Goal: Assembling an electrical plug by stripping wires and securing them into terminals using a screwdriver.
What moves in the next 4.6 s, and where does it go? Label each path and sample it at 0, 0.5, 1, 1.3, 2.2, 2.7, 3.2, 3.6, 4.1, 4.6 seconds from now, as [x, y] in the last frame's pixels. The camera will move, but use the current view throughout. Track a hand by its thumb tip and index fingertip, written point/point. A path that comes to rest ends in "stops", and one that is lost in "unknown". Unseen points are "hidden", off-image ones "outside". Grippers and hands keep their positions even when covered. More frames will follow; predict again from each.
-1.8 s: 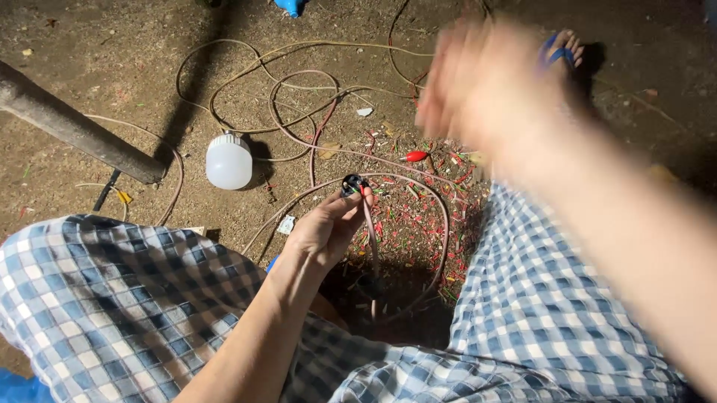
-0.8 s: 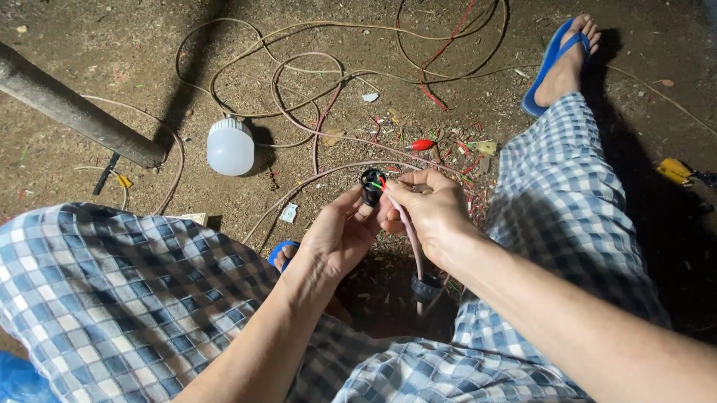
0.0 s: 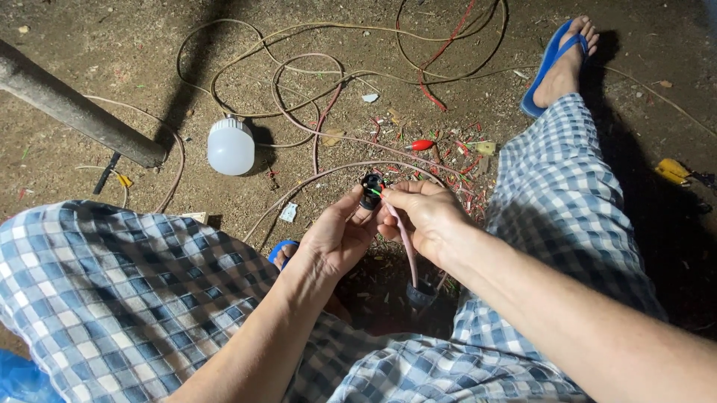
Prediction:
black round plug body: [372, 189] [372, 193] [375, 195] [376, 198] [373, 202] [378, 215] [383, 225] [389, 228] [385, 231] [370, 186]
pink electrical cable: [408, 246] [404, 246] [437, 270] [449, 276] [434, 279] [436, 286] [438, 284] [434, 280] [436, 280] [425, 258]
black plug cover cap: [420, 296] [418, 296] [445, 289] [452, 287] [444, 306] [445, 312] [449, 316] [447, 319] [452, 319] [435, 290]
left hand: [354, 186]/[361, 191] [354, 196]/[361, 199] [356, 196]/[365, 200] [355, 193]/[365, 202] [372, 195]/[362, 207] [377, 199]/[367, 219] [380, 203]/[378, 226] [390, 202]/[393, 222] [383, 207]/[383, 223] [350, 176]/[366, 190]
right hand: [383, 190]/[395, 188] [380, 190]/[388, 189] [390, 198]/[385, 192] [391, 199]/[380, 201] [397, 209]/[392, 206] [392, 213]/[392, 217] [394, 215]/[394, 220] [401, 215]/[396, 218] [397, 223]/[392, 218] [387, 189]/[378, 173]

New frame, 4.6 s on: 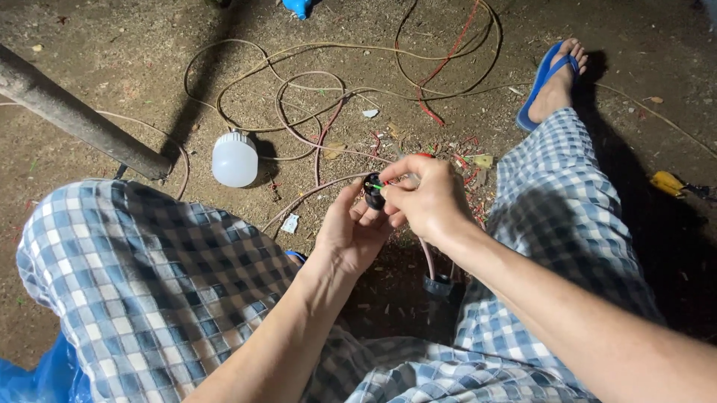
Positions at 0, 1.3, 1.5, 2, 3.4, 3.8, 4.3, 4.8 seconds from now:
black round plug body: [375, 190] [383, 190] [382, 190] [386, 194] [379, 197] [380, 197] [384, 191] [393, 190]
pink electrical cable: [429, 257] [434, 255] [435, 256] [429, 252] [415, 281] [419, 280] [419, 256] [427, 256]
left hand: [356, 180]/[371, 194] [361, 186]/[376, 191] [361, 187]/[373, 190] [363, 189]/[372, 193] [365, 200]/[370, 176] [364, 197]/[370, 178] [361, 185]/[362, 190] [370, 187]/[376, 195]
right hand: [393, 191]/[384, 176] [395, 198]/[399, 177] [395, 197]/[401, 177] [391, 202]/[402, 182] [382, 213]/[397, 191] [381, 213]/[393, 189] [382, 202]/[396, 180] [392, 207]/[407, 182]

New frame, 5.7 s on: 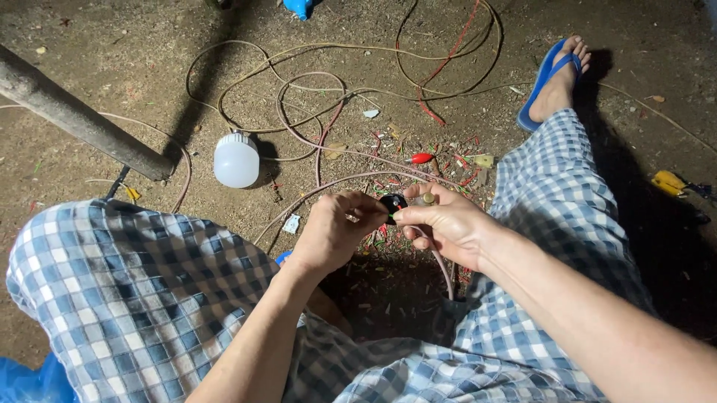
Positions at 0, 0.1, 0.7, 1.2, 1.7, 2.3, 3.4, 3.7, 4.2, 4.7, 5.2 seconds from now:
black round plug body: [392, 206] [391, 206] [382, 205] [377, 213] [394, 210] [391, 218] [389, 216] [385, 222] [377, 221] [388, 221] [382, 223]
pink electrical cable: [441, 264] [442, 264] [447, 273] [451, 291] [440, 288] [440, 294] [436, 295] [434, 297] [437, 297] [442, 301] [436, 296]
black plug cover cap: [453, 309] [455, 307] [456, 307] [462, 317] [449, 333] [449, 338] hidden hidden hidden hidden hidden
left hand: [380, 221]/[383, 212] [378, 222]/[381, 213] [382, 222]/[381, 234] [377, 239]/[376, 247] [385, 236]/[392, 219] [385, 239]/[387, 237] [384, 243]/[385, 234] [383, 245]/[382, 243] [373, 246]/[371, 253] [383, 249]/[383, 236] [381, 247]/[380, 243]
right hand: [397, 218]/[404, 195] [396, 216]/[402, 195] [393, 219]/[402, 201] [389, 237]/[397, 214] [399, 229]/[422, 223] [400, 242]/[414, 229] [395, 241]/[408, 233] [391, 244]/[405, 236] [385, 245]/[396, 227] [396, 242]/[408, 234] [394, 246]/[399, 234]

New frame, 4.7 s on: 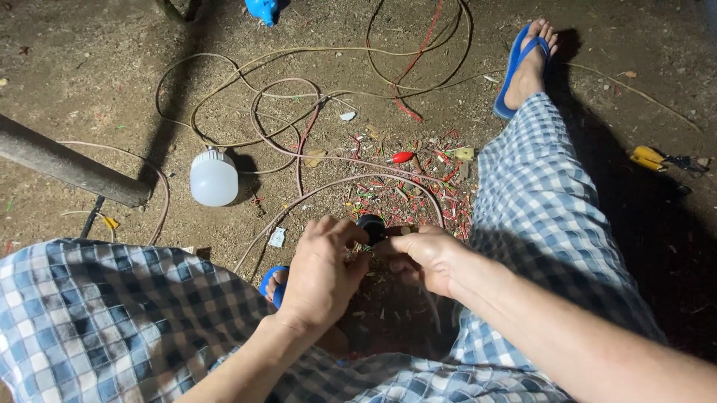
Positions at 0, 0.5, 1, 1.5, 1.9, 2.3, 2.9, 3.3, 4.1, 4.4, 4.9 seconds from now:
black round plug body: [371, 228] [364, 231] [353, 230] [356, 236] [369, 225] [364, 221] [358, 235] [369, 225] [355, 246] [348, 210] [346, 207]
pink electrical cable: [431, 305] [425, 300] [424, 297] [431, 302] [427, 300] [419, 302] [426, 306] [424, 301] [428, 301] [420, 275] [405, 271]
left hand: [366, 259]/[365, 245] [364, 256]/[363, 253] [356, 255]/[359, 265] [355, 256]/[355, 269] [369, 252]/[369, 241] [365, 244]/[360, 241] [353, 255]/[356, 267] [359, 249]/[360, 235] [349, 254]/[347, 248] [322, 203]/[322, 191] [354, 222]/[347, 197]
right hand: [380, 249]/[392, 239] [378, 253]/[383, 240] [367, 251]/[374, 229] [372, 257]/[375, 234] [380, 247]/[386, 239] [376, 247]/[379, 242] [366, 257]/[377, 233] [376, 246]/[383, 235] [383, 261]/[376, 227] [368, 218]/[375, 198] [358, 210]/[369, 196]

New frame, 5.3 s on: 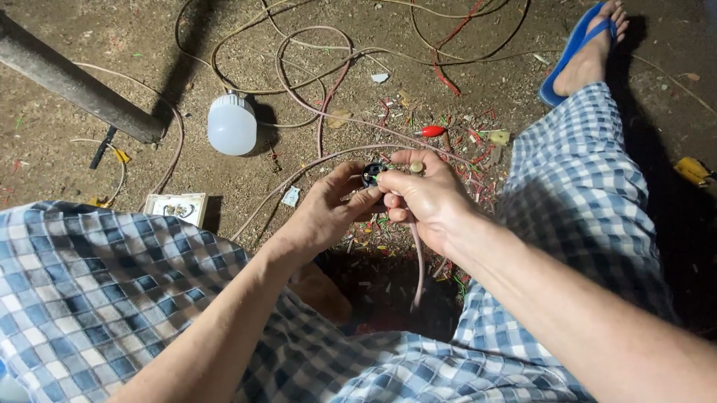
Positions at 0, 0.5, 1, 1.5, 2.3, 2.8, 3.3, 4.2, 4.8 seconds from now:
black round plug body: [374, 176] [373, 181] [370, 188] [368, 189] [368, 190] [370, 194] [374, 184] [376, 185] [382, 182]
pink electrical cable: [419, 252] [421, 258] [428, 259] [433, 266] [428, 250] [426, 251] [425, 252] [430, 266] [434, 260]
left hand: [378, 191]/[377, 170] [379, 194]/[377, 174] [375, 202]/[369, 183] [379, 201]/[373, 184] [373, 212]/[365, 184] [376, 214]/[370, 184] [360, 201]/[367, 169] [358, 200]/[362, 169] [362, 193]/[366, 166]
right hand: [379, 186]/[395, 162] [384, 192]/[397, 163] [381, 195]/[400, 174] [382, 192]/[384, 186] [381, 199]/[391, 190] [382, 204]/[390, 192] [376, 196]/[389, 179] [376, 203]/[392, 181] [379, 194]/[402, 177]

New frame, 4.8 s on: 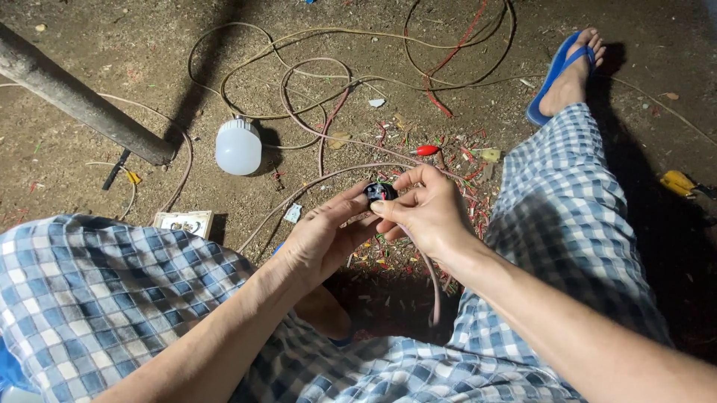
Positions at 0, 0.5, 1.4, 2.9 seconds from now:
pink electrical cable: [430, 268] [421, 260] [424, 272] [414, 256]
left hand: [361, 204]/[365, 179] [368, 203]/[369, 196] [369, 232]/[368, 188] [380, 194]/[375, 194]
right hand: [377, 205]/[398, 189] [380, 206]/[399, 203] [381, 214]/[391, 214] [387, 209]/[390, 214]

